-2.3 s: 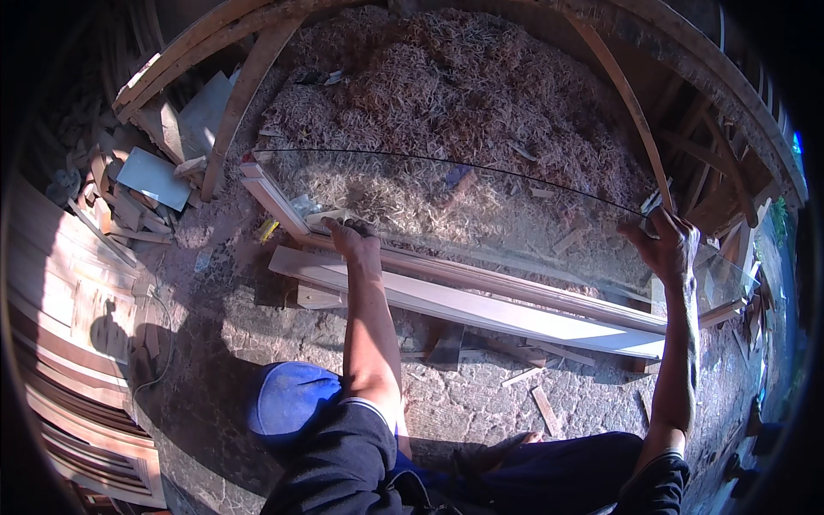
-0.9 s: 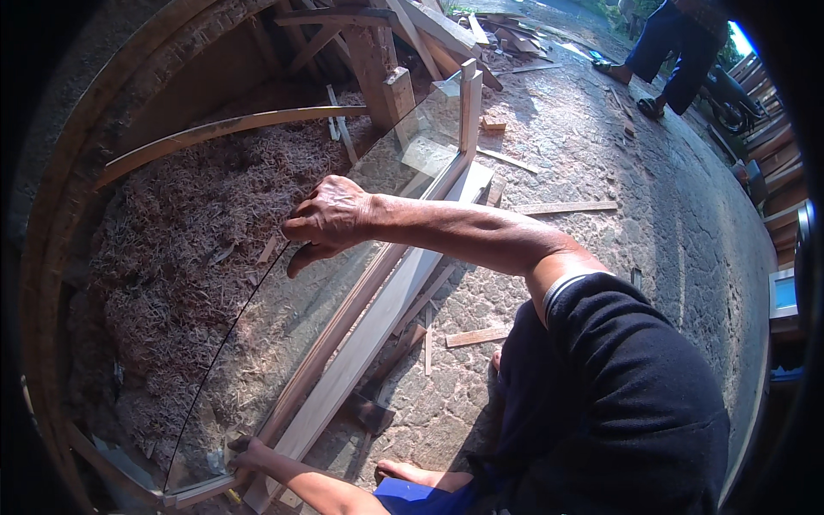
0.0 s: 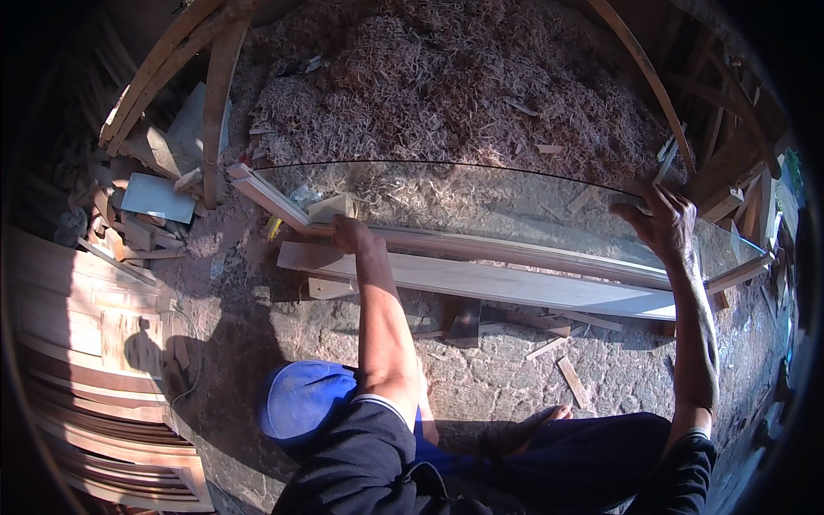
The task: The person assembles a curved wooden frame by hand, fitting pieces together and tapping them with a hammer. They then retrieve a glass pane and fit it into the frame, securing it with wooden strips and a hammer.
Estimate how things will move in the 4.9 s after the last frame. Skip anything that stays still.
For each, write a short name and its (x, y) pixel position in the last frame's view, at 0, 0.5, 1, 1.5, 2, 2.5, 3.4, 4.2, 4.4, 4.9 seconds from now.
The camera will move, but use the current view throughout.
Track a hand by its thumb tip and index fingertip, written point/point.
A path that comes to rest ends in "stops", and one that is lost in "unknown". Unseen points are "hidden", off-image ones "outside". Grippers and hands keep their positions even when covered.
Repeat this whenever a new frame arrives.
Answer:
long clear glass pane: (496, 210) (576, 222) (645, 243) (635, 226) (636, 228) (638, 227) (621, 224) (636, 228) stops
U-shaped wooden frame: (496, 248) (575, 255) (575, 255) (575, 255) (606, 266) (629, 273) (629, 273) (607, 270) stops
long pale wooden rail: (489, 281) (489, 281) (489, 281) (489, 281) (489, 281) (489, 281) (492, 298) (481, 318) stops
left hand: (335, 215)/(339, 216) (548, 183)/(539, 145) (551, 202)/(539, 199) (541, 201)/(531, 197) (538, 202)/(527, 198) (536, 202)/(527, 198) (550, 207)/(536, 203) (545, 208)/(535, 204) (539, 207)/(528, 203) (545, 209)/(533, 208)
right hand: (612, 209)/(645, 204) (598, 209)/(629, 202) (674, 233)/(688, 219) (770, 283)/(759, 272) (769, 270)/(756, 258) (760, 289)/(752, 275) (598, 335)/(600, 314) (646, 272)/(623, 261) stops

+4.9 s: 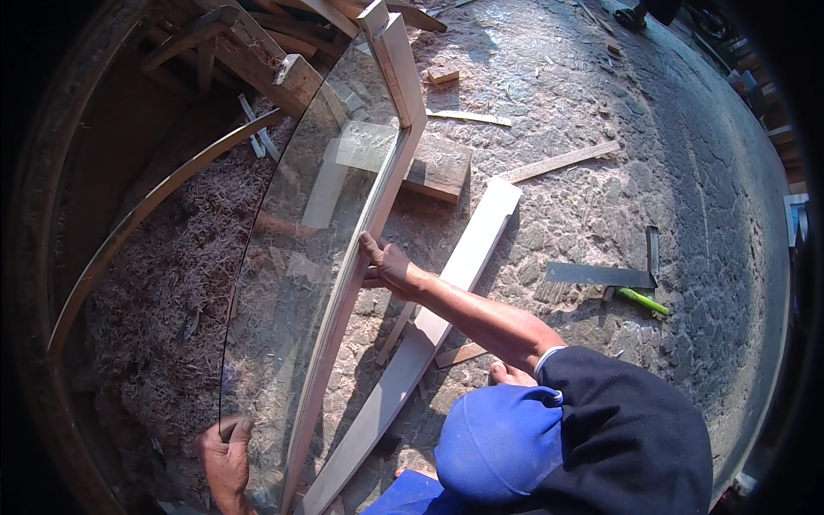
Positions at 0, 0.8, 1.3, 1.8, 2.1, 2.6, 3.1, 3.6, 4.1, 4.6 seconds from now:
long clear glass pane: (292, 257) (301, 254) (298, 257) (300, 255) (297, 254) (269, 394) (265, 443) (263, 463) (264, 461) (268, 457)
U-shaped wooden frame: (344, 290) (352, 282) (349, 283) (358, 304) (358, 304) (358, 304) (358, 304) (358, 304) (289, 470) (291, 466)
left hand: (249, 418)/(251, 422) (248, 415)/(248, 419) (249, 414)/(248, 420) (249, 421)/(248, 425) (250, 423)/(248, 425) (266, 394)/(256, 393) outside outside outside outside
right hand: (369, 233)/(357, 244) (365, 234)/(357, 251) (365, 240)/(360, 260) outside outside/(335, 29) (242, 302)/(190, 286) (250, 370)/(237, 356) (248, 416)/(235, 409) (244, 415)/(239, 409) (252, 410)/(247, 405)

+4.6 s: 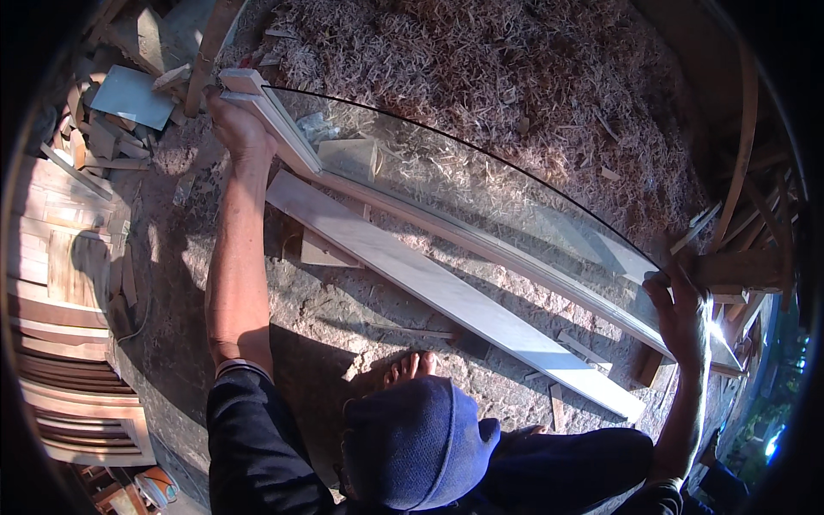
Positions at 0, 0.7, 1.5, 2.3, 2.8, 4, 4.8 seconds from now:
long clear glass pane: (489, 206) (624, 283) (668, 304) (666, 299) (664, 292) (665, 299) (668, 308)
U-shaped wooden frame: (483, 245) (605, 311) (605, 311) (621, 314) (625, 320) (644, 341) (644, 341)
green-handled hammer: (551, 504) (551, 504) (551, 504) (551, 504) (551, 504) (545, 491) (750, 399)
left hand: (214, 96)/(241, 80) (267, 82)/(257, 72) (603, 220)/(600, 185) (638, 268)/(637, 252) (629, 262)/(619, 256) (638, 265)/(624, 259) (636, 275)/(623, 267)
right hand: (642, 281)/(653, 285) (608, 270)/(626, 266) (594, 247)/(612, 231) (662, 351)/(636, 342) (654, 332)/(633, 313) (530, 500)/(541, 497) (743, 395)/(755, 384)

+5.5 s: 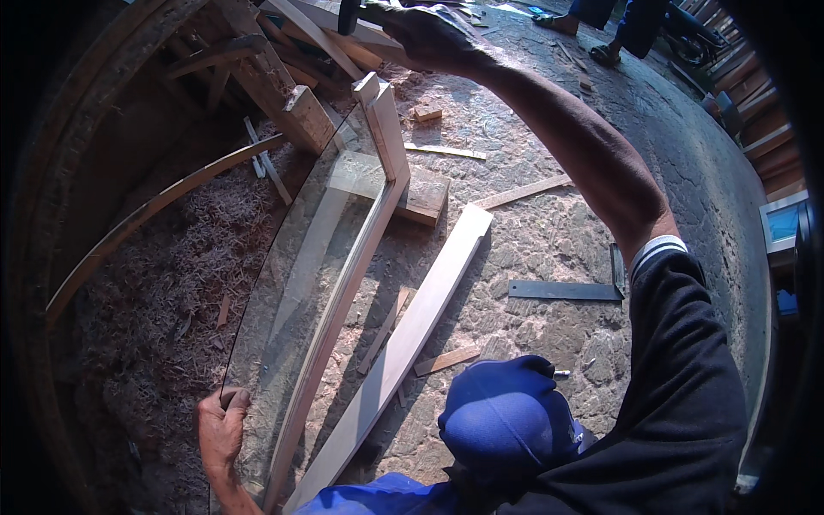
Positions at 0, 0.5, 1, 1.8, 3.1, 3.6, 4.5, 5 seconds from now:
long clear glass pane: (294, 283) (297, 278) (294, 278) (272, 355) (254, 411) (253, 422) (279, 316) (291, 282)
green-handled hammer: (367, 13) (379, 52) (383, 31) (486, 301) hidden hidden hidden (521, 333)
left hand: (246, 393)/(246, 401) (243, 393)/(244, 399) (244, 393)/(244, 399) (254, 382)/(249, 383) (255, 361)/(243, 352) (256, 366)/(246, 361) (236, 407)/(206, 386) (235, 409)/(214, 391)
right hand: (383, 37)/(362, 23) (393, 67)/(376, 54) (395, 54)/(382, 41) (498, 294)/(492, 276) (452, 214)/(445, 203) (250, 304)/(206, 287) (248, 361)/(234, 340) (407, 77)/(383, 95)

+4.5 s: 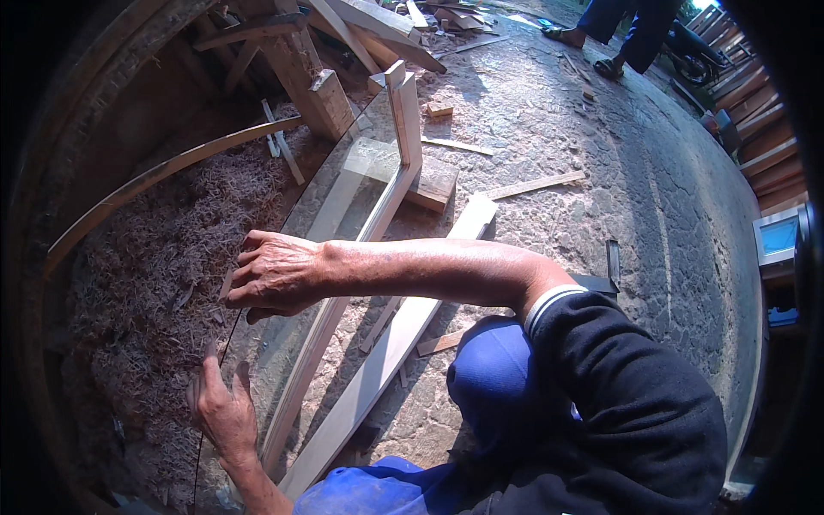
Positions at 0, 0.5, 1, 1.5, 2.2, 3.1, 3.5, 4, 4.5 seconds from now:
long clear glass pane: (294, 277) (308, 245) (321, 237) stops
U-shaped wooden frame: (332, 309) (344, 279) (345, 275) (345, 278) (349, 279) (337, 289) stops
long pale wooden rail: (397, 342) (397, 342) (388, 354) (396, 347) (273, 332) (143, 239) (146, 228) (157, 232) (162, 234)
left hand: (238, 371)/(208, 346) (235, 375)/(215, 355) (383, 375)/(364, 355) (382, 397)/(356, 395) (288, 467)/(261, 458) (149, 382)/(122, 348) (144, 319)/(135, 303) (145, 311)/(136, 295) (159, 309)/(140, 269)
right hand: (258, 321)/(245, 297) (428, 71)/(402, 86) (410, 77)/(395, 93) (398, 98)/(400, 91) (392, 83)/(386, 90) (386, 87)/(384, 88) (383, 95)/(385, 90) (386, 88)/(384, 90) (384, 98)/(387, 89)

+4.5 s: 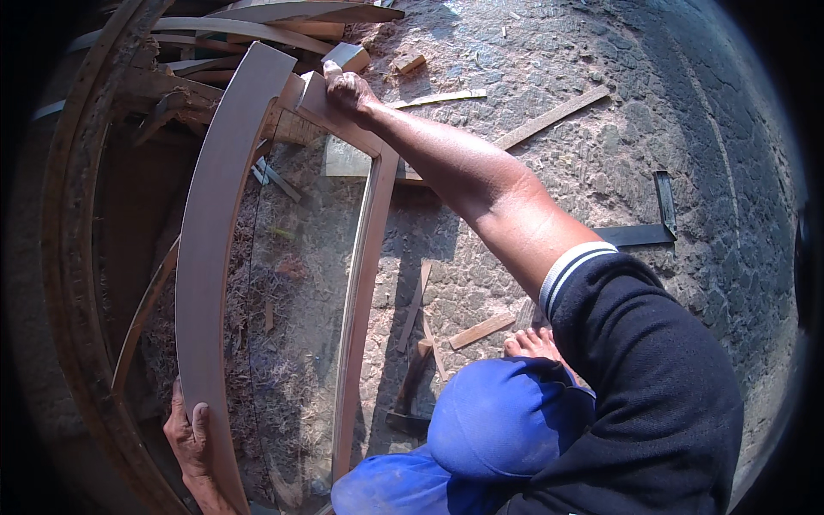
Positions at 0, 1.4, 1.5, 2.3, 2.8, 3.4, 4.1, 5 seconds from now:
U-shaped wooden frame: (359, 296) (378, 309) stops
long pale wooden rail: (202, 290) (229, 313) (230, 315) (268, 393) (256, 502) (241, 486) (222, 460) (241, 488)
left hand: (199, 404)/(177, 374) (241, 408)/(205, 381) (243, 407)/(206, 380) (237, 459)/(204, 453) outside outside outside outside
right hand: (330, 87)/(330, 76) (219, 84)/(254, 72) (224, 85)/(257, 75) (230, 318)/(212, 275) (231, 429)/(211, 394) (212, 434)/(201, 420) (191, 376)/(182, 362) (214, 429)/(200, 410)

